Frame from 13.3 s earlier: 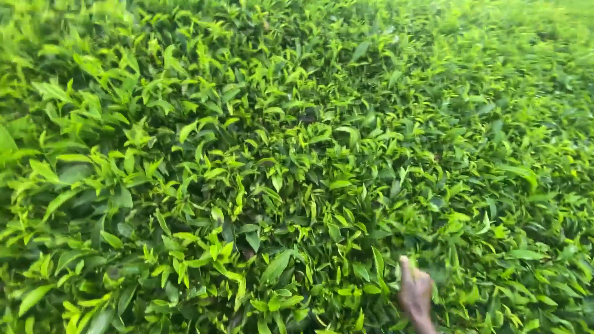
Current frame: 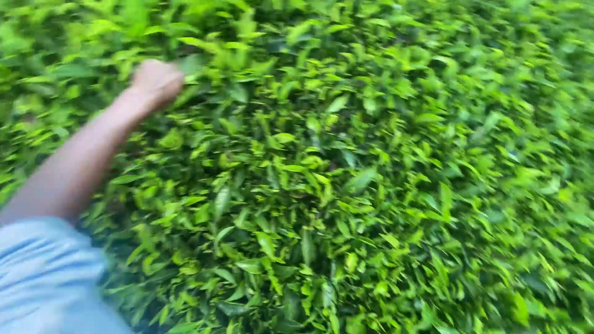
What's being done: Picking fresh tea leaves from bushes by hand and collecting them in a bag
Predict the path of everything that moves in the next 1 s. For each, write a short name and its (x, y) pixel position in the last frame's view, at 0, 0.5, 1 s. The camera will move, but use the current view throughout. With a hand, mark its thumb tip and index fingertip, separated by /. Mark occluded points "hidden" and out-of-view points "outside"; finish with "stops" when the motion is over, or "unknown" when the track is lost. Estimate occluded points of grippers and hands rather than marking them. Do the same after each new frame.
left hand: (207, 70)/(207, 82) (362, 238)/(363, 244) unknown

